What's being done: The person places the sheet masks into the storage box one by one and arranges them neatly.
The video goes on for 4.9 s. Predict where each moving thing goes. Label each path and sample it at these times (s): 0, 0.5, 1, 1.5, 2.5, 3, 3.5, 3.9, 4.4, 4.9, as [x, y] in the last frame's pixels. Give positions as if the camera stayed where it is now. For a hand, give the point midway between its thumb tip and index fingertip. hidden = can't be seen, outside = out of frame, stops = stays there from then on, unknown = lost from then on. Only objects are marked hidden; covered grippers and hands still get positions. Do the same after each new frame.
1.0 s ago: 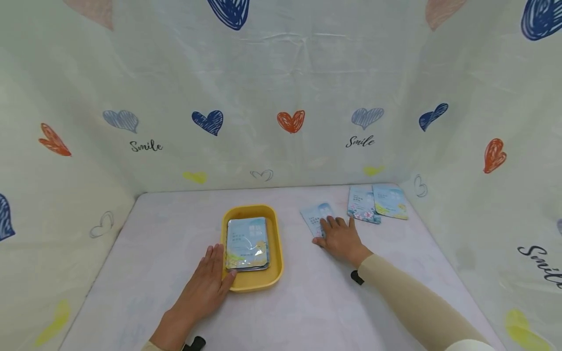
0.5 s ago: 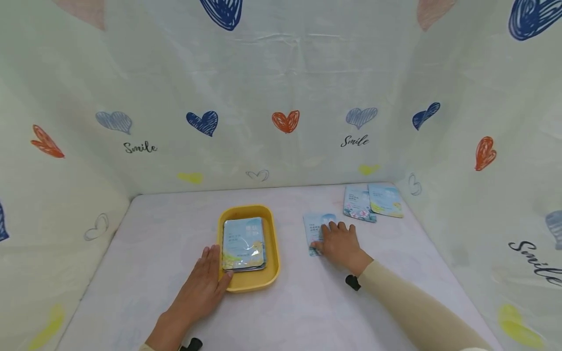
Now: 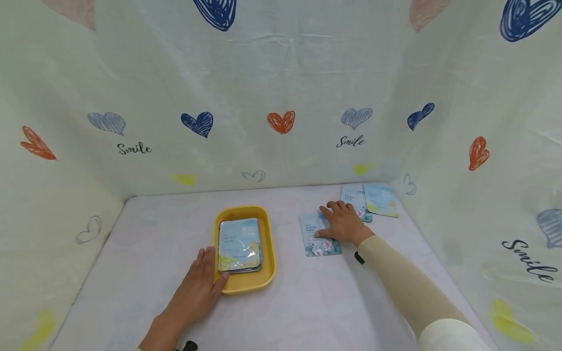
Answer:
blue sheet mask with pink flowers: [320, 234] [320, 234] [320, 234] [320, 234] [314, 238] [312, 233] [315, 228] [318, 228] [315, 226] [312, 225]

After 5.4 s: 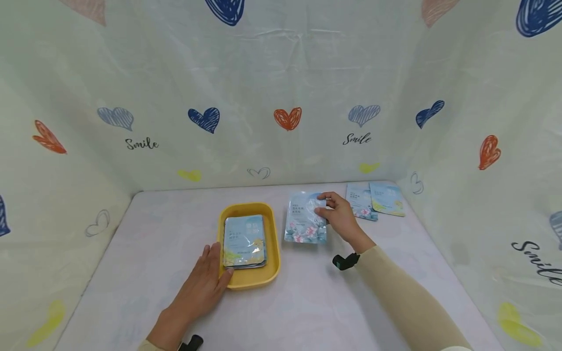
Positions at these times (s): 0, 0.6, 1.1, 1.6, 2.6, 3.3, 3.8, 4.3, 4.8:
blue sheet mask with pink flowers: [306, 217] [285, 217] [261, 226] [247, 234] [243, 240] stops
right hand: [314, 205] [293, 204] [267, 211] [250, 218] [246, 223] [258, 215] [280, 204] [327, 197] [347, 204]

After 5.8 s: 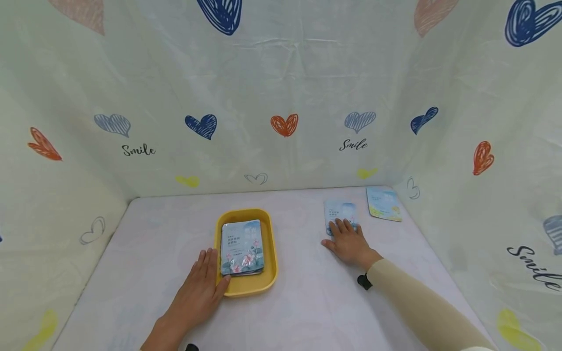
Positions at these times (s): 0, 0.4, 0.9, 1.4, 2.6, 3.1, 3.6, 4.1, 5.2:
blue sheet mask with pink flowers: [342, 219] [332, 228] [320, 238] [321, 239] [319, 238] [319, 234] [320, 233] [321, 232] [309, 235]
right hand: [325, 234] [316, 247] [302, 258] [319, 229] [320, 228] [321, 222] [322, 220] [322, 214] [317, 220]

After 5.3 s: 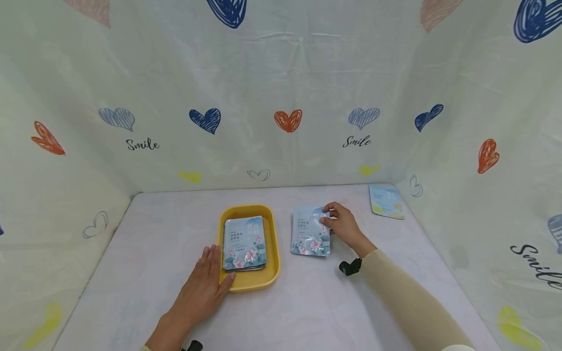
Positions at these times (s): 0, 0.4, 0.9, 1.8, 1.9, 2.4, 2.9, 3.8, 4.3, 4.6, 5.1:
blue sheet mask with pink flowers: [311, 231] [306, 226] [299, 222] [270, 218] [266, 219] [249, 227] [244, 236] [243, 241] stops
right hand: [320, 217] [317, 214] [308, 209] [278, 204] [275, 205] [257, 213] [251, 220] [252, 225] [262, 219] [281, 207] [331, 198]

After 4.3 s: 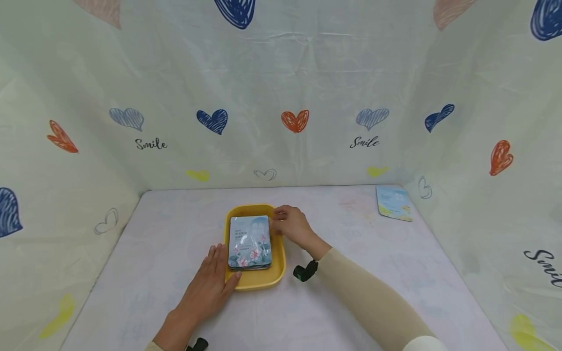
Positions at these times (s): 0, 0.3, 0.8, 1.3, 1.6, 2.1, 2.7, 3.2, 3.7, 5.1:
blue and yellow sheet mask: [394, 203] [394, 203] [394, 203] [394, 203] [394, 203] [383, 205] [350, 212] [329, 225] [322, 233] [320, 235]
right hand: [268, 219] [287, 207] [337, 199] [377, 205] [381, 211] [367, 217] [334, 229] [312, 248] [310, 247] [322, 229]

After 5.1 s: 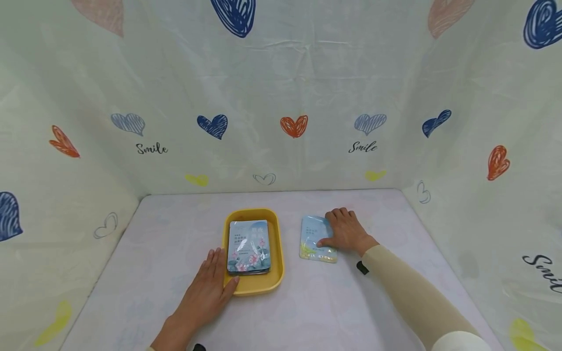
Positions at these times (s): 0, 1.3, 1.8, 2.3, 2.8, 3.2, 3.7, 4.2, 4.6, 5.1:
blue and yellow sheet mask: [319, 239] [311, 239] [311, 238] [307, 239] [306, 234] [303, 228] [296, 222] [272, 227] [257, 231] [248, 240]
right hand: [321, 233] [314, 229] [313, 225] [314, 229] [316, 223] [313, 215] [305, 209] [280, 214] [265, 218] [254, 225]

